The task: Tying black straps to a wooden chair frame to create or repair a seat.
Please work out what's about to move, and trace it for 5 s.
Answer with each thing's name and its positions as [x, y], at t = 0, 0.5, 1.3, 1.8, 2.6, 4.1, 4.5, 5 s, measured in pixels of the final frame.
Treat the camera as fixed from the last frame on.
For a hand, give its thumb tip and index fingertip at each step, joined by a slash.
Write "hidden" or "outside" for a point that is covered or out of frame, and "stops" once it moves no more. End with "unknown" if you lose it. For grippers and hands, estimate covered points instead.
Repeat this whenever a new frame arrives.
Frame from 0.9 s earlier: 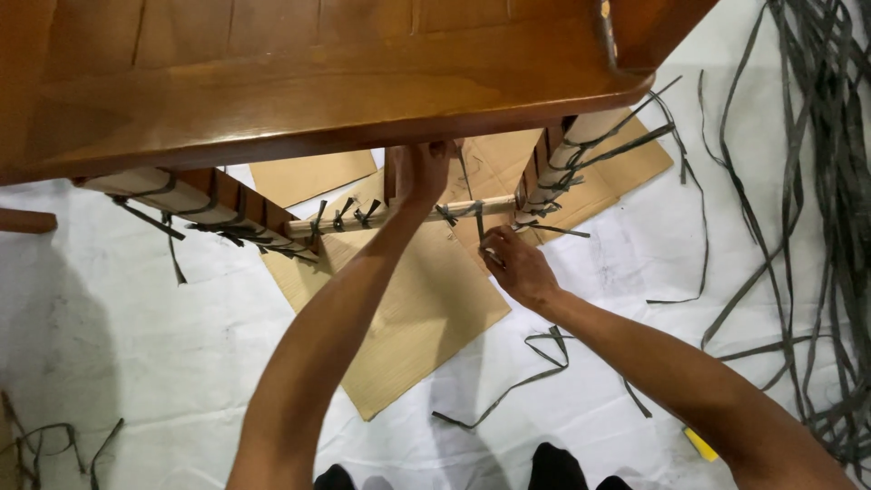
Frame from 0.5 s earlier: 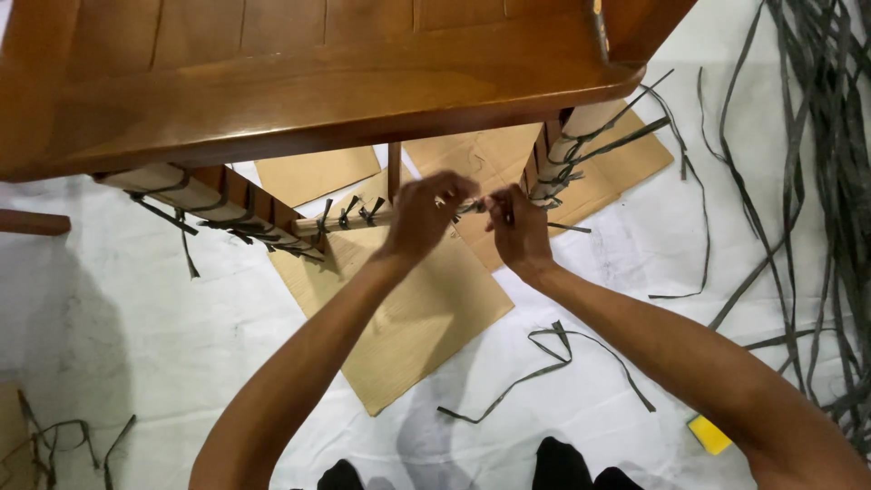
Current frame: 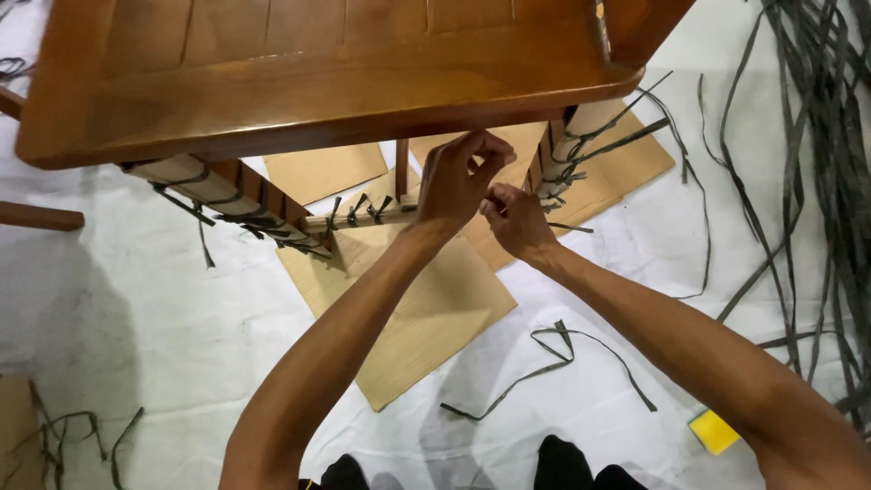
left hand: [504, 157]/[504, 155] [469, 215]/[479, 187] [464, 165]/[478, 147] [479, 196]/[473, 201] [487, 186]/[473, 198] [495, 230]/[493, 228] [496, 231]/[493, 231] [496, 235]/[494, 237]
right hand: [484, 201]/[482, 203] [489, 189]/[484, 192] [486, 195]/[481, 202] [482, 207]/[487, 210] [491, 204]/[488, 199] [490, 185]/[496, 194] [482, 176]/[484, 179] [500, 203]/[500, 199]

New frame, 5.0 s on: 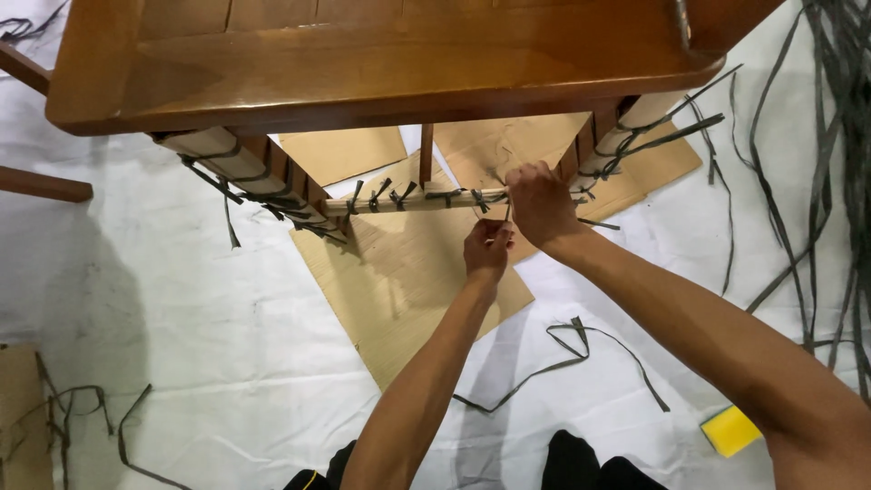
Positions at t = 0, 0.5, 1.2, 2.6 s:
short black strap: [508, 199] [506, 191] [504, 180] [505, 197]
left hand: [509, 226]/[507, 228] [501, 231]/[504, 233] [498, 154]/[494, 157] [505, 182]/[508, 187]

